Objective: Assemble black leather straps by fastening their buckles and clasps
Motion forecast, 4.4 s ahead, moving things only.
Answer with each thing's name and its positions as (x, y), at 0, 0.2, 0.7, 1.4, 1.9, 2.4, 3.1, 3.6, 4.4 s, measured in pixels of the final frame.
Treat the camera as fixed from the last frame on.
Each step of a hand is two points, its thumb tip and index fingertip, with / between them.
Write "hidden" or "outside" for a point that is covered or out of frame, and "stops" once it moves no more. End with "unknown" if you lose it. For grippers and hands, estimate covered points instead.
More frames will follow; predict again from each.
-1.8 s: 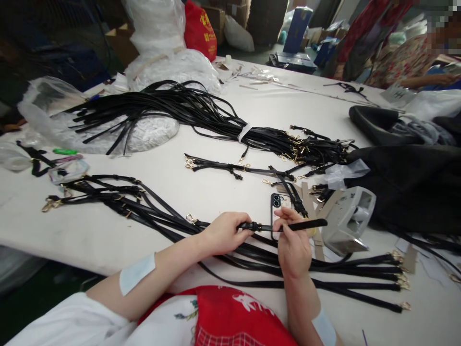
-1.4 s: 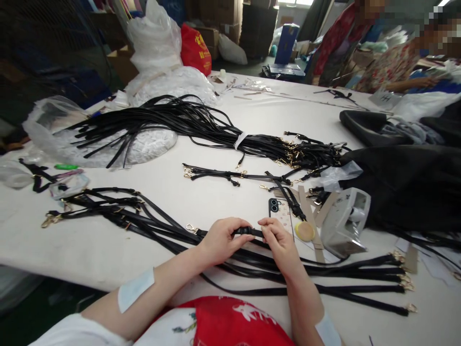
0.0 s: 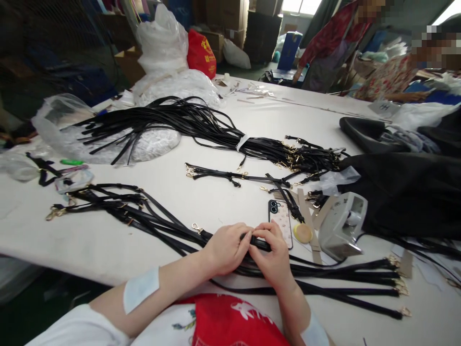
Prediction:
black leather strap with gold buckle and clasps: (256, 242) (254, 240) (249, 239) (244, 237) (244, 241) (241, 241) (243, 239) (237, 245) (234, 239)
left hand: (253, 235)/(256, 242) (246, 225)/(252, 232) (247, 225)/(252, 237) (222, 237)/(227, 231) (238, 250)/(243, 235) (241, 251)/(240, 236) (245, 251)/(244, 234) (244, 258)/(244, 243) (179, 203)/(181, 194)
right hand: (250, 242)/(250, 238) (251, 242)/(253, 239) (251, 250)/(246, 239) (260, 239)/(253, 234) (254, 238)/(243, 240) (249, 244)/(249, 256) (251, 240)/(254, 252) (241, 246)/(249, 261) (258, 245)/(255, 242)

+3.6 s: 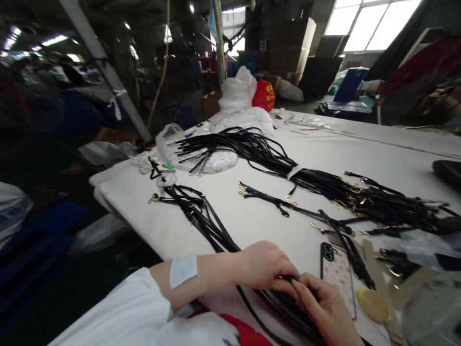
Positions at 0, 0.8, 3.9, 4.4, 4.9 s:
black leather strap with gold buckle and clasps: (290, 280) (282, 271) hidden hidden hidden
long black leather strap: hidden hidden (263, 280) (215, 296) (246, 300)
left hand: (299, 298)/(297, 280) (235, 216)/(235, 208) (260, 291)/(253, 292) (211, 295)/(204, 297) (211, 290)/(209, 288)
right hand: (294, 281)/(300, 305) (312, 290)/(307, 285) unknown

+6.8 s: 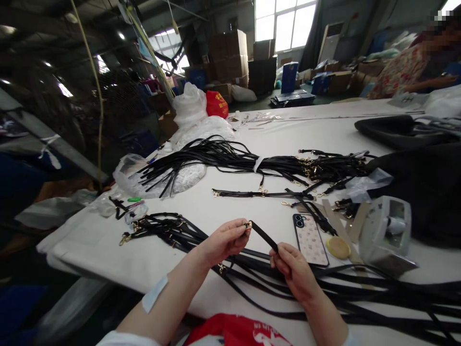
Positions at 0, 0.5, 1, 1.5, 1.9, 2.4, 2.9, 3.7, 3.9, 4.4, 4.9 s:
long black leather strap: (272, 244) (267, 251) (288, 255) (284, 243) (283, 246) (289, 247) (275, 254) (275, 258) (276, 258) (276, 251) (278, 261)
short black strap with gold buckle and clasp: (230, 242) (239, 251) (250, 260) (251, 242) (251, 244) (259, 247) (254, 251) (256, 258) (255, 257) (262, 248) (258, 260)
left hand: (246, 226)/(247, 235) (257, 237)/(258, 248) (270, 253)/(267, 263) (271, 242)/(267, 251) (268, 245)/(264, 251) (276, 255)/(272, 251) (275, 260)/(267, 256) (279, 267)/(268, 264) (277, 264)/(268, 261) (274, 251)/(272, 251) (269, 250)/(277, 251)
right hand: (277, 245)/(270, 255) (272, 251)/(266, 262) (300, 250)/(283, 245) (293, 241)/(286, 239) (284, 244)/(279, 241) (304, 243)/(300, 233) (280, 248)/(279, 262) (276, 253)/(279, 263) (279, 250)/(280, 260) (278, 249)/(280, 257) (270, 261)/(269, 258)

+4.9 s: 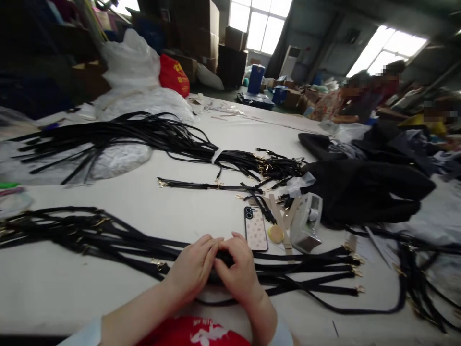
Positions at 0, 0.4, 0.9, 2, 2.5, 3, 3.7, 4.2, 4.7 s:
long black leather strap: (225, 257) (217, 253) (218, 257) (202, 267) (216, 267) (214, 260) (204, 271) (206, 271) hidden
short black strap with gold buckle and clasp: (202, 261) (188, 251) (187, 254) (181, 263) (194, 260) (192, 254) (150, 251) (143, 253) hidden
left hand: (216, 247)/(225, 246) (191, 214)/(207, 226) (209, 255)/(218, 250) (198, 278)/(198, 268) (212, 277)/(212, 266) (209, 270)/(213, 257) (148, 260)/(155, 248) (59, 205)/(50, 202) (165, 233)/(167, 219)
right hand: (217, 258)/(216, 255) (216, 258)/(221, 258) (217, 260)/(220, 256) (206, 264)/(209, 285) (217, 265)/(223, 283) (215, 259)/(216, 279) (206, 283)/(205, 260) (206, 277)/(200, 269) (225, 267)/(220, 256)

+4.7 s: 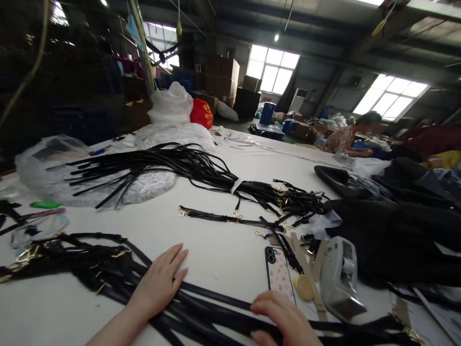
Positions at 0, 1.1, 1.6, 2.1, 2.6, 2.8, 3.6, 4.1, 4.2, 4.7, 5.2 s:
long black leather strap: hidden (228, 246) (241, 319) (255, 319) (229, 325) (226, 313) (266, 317) (257, 326) (257, 326) (243, 288) (240, 280)
short black strap with gold buckle and clasp: (207, 216) (207, 216) (207, 216) (207, 216) (207, 216) (207, 216) (215, 217) (207, 257) (211, 253) (202, 257) (197, 277)
left hand: (184, 271)/(187, 253) (230, 310)/(244, 290) unknown
right hand: (255, 332)/(249, 315) (240, 321)/(232, 327) outside (420, 312)/(429, 313) (238, 310)/(233, 310) (247, 300)/(242, 307) (219, 339)/outside (228, 323)/outside (230, 319)/(222, 345) (253, 291)/(240, 306) (253, 290)/(240, 302)

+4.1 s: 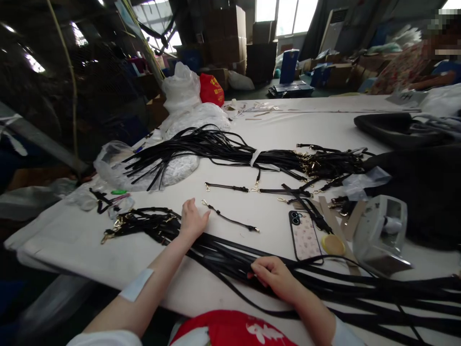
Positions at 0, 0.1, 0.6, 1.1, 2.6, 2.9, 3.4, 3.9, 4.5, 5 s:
long black leather strap: (277, 270) (277, 270) (263, 242) (260, 236) (286, 246) (285, 245) (283, 250) (288, 253) (286, 265) (279, 262)
short black strap with gold buckle and clasp: (232, 220) (234, 217) (227, 219) (217, 232) (238, 253) (240, 252) (243, 253) (256, 256) (254, 257) (257, 259)
left hand: (212, 211)/(206, 204) (221, 216)/(220, 205) (245, 225)/(248, 222) (232, 221)/(235, 221) (265, 246)/(265, 252) (266, 247)/(264, 251) (266, 249)/(264, 253) (277, 260)/(273, 256) (273, 267)/(270, 259) (281, 271)/(274, 261)
right hand: (251, 266)/(248, 281) (252, 263)/(249, 280) (272, 244)/(262, 255) (272, 243)/(262, 253) (303, 245)/(284, 240) (300, 243)/(284, 242) (283, 249)/(278, 245) (307, 247)/(300, 234) (305, 244)/(295, 257) (283, 259)/(288, 274)

